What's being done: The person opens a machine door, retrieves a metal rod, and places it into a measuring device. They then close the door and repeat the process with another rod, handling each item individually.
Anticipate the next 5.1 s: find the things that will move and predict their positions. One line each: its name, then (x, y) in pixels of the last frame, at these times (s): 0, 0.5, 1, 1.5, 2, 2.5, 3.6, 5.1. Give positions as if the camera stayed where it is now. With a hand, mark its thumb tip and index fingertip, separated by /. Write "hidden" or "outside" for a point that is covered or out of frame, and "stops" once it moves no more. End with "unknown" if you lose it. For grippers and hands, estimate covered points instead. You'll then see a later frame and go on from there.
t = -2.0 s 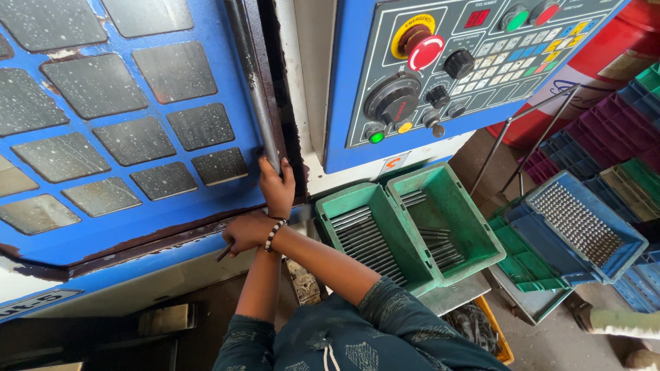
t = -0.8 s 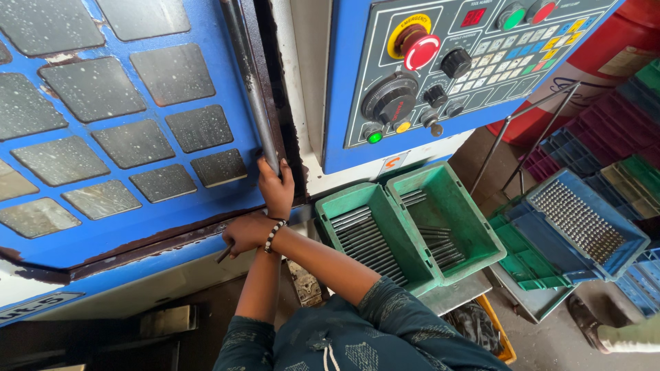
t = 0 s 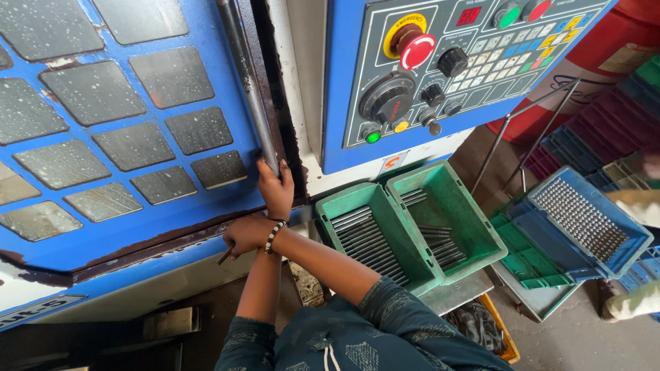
bright blue sliding machine door with window grid: (131, 135) (129, 136) (132, 136) (123, 144) (112, 147) (125, 146) (5, 169) outside
dark steel rod: (227, 255) (227, 255) (226, 255) (226, 256) (222, 248) (211, 235) (23, 320) (153, 164)
left hand: (283, 161)/(273, 157) (283, 162)/(273, 157) (283, 161)/(273, 157) (283, 162)/(271, 157) (289, 166)/(273, 156) (291, 170)/(278, 159) (132, 211)/(121, 203) (57, 222)/(52, 223)
right hand: (234, 261)/(237, 248) (234, 262)/(238, 248) (234, 261)/(238, 248) (233, 262)/(236, 249) (226, 258)/(230, 246) (213, 247)/(220, 235) (20, 331)/(27, 324) (172, 136)/(156, 141)

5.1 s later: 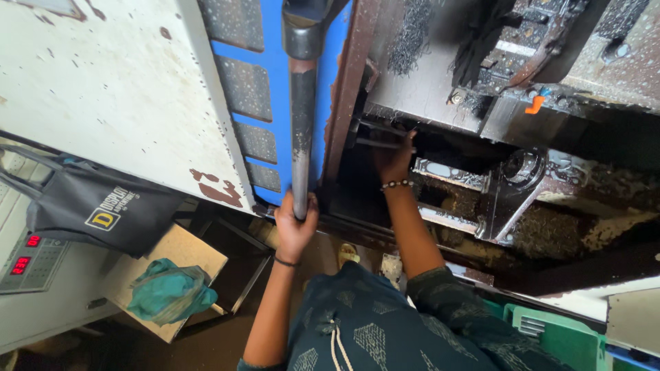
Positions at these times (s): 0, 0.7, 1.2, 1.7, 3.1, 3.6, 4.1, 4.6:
bright blue sliding machine door with window grid: (270, 103) (250, 109) (232, 140) (231, 136) (280, 120) (274, 135) (279, 158) (278, 140)
dark steel rod: (377, 144) (360, 149) (363, 121) (370, 120) (370, 123) (370, 123) (370, 123) hidden
shiny machined steel rod: (382, 128) (382, 128) (374, 131) (366, 134) (368, 155) (469, 259) outside outside
left hand: (313, 198)/(309, 197) (305, 203)/(305, 203) (301, 201)/(294, 197) (304, 196)/(300, 199) (308, 203)/(304, 202) (315, 198)/(311, 197) (313, 192)/(306, 190) (308, 184)/(302, 181)
right hand: (414, 130)/(397, 126) (382, 120)/(373, 127) (357, 114)/(356, 117) (348, 132)/(383, 123) (361, 140)/(382, 128) (466, 263)/(458, 235) outside outside

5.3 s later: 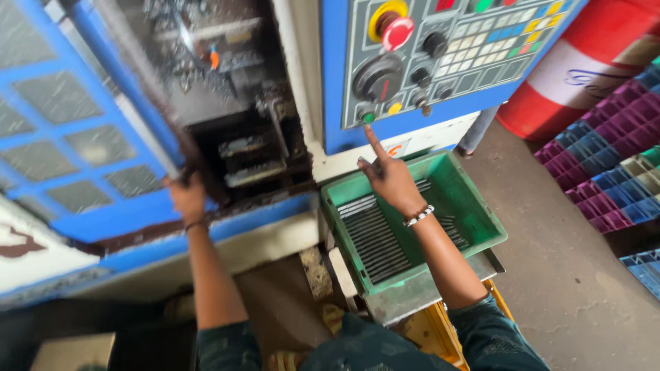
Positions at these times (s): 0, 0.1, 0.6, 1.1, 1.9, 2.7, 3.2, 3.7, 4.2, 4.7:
bright blue sliding machine door with window grid: (77, 139) (86, 149) (182, 205) (244, 142) (244, 142) (244, 142) (244, 142) (244, 142) hidden hidden
shiny machined steel rod: (375, 169) (369, 175) (370, 255) (354, 237) outside outside outside outside outside outside
left hand: (196, 173)/(175, 170) (220, 166)/(190, 162) (303, 158)/(287, 150) (308, 205)/(304, 195) outside outside outside outside outside outside
right hand: (361, 165)/(370, 129) (361, 176)/(362, 156) (369, 250)/(362, 243) (354, 247)/(359, 244) outside outside outside outside outside outside

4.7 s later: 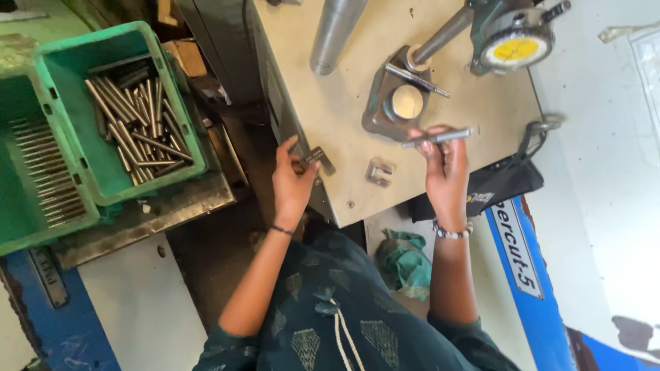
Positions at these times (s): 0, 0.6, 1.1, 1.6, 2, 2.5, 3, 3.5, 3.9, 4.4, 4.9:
shiny machined steel rod: (441, 137) (439, 93) (443, 79) (443, 76) (445, 74) (437, 81) (401, 107) hidden hidden hidden hidden
dark U-shaped snap gauge: (317, 162) (317, 163) (309, 167) (343, 169) (351, 158) (345, 160) hidden hidden hidden hidden hidden
plain steel rod: hidden hidden hidden hidden hidden hidden hidden hidden hidden (95, 220) outside
left hand: (316, 161)/(294, 135) (310, 165)/(289, 140) (304, 168)/(286, 145) (336, 171)/(324, 146) (345, 166)/(336, 136) (270, 188)/(250, 170) (108, 297)/(87, 291) outside outside outside outside
right hand: (426, 139)/(429, 129) (415, 109)/(423, 96) (418, 96)/(426, 85) (420, 94)/(425, 82) (418, 93)/(424, 83) (418, 104)/(438, 83) (296, 133)/(295, 124) (148, 131)/(159, 118) (146, 130)/(148, 117) (84, 217)/(50, 178) outside

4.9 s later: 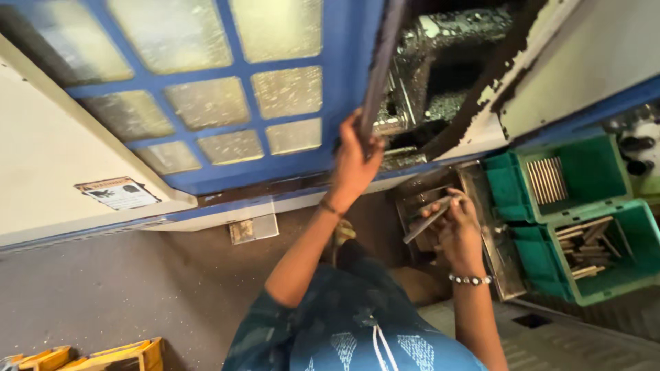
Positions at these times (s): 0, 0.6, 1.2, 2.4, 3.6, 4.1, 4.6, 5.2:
dark blue sliding machine door with window grid: (222, 93) (161, 113) (127, 130) (93, 154) (100, 137) (137, 117) (145, 130) (202, 86)
plain steel rod: (428, 221) (265, 84) (284, 79) (254, 78) (251, 66) (251, 66) (251, 66) hidden
machined steel rod: hidden hidden (277, 90) (278, 93) (315, 131) (521, 168) (588, 152) (622, 177)
left hand: (381, 141)/(356, 110) (255, 156)/(209, 153) (245, 154)/(238, 161) (242, 165)/(216, 162) (242, 163)/(231, 159) (239, 150)/(223, 143) (230, 166)/(188, 149) (375, 141)/(346, 120)
right hand: (455, 202)/(448, 192) (266, 79)/(261, 85) (308, 55)/(284, 65) (267, 70)/(276, 68) (304, 107)/(304, 112) (525, 170)/(514, 168) (582, 150)/(618, 128) (604, 167)/(622, 142)

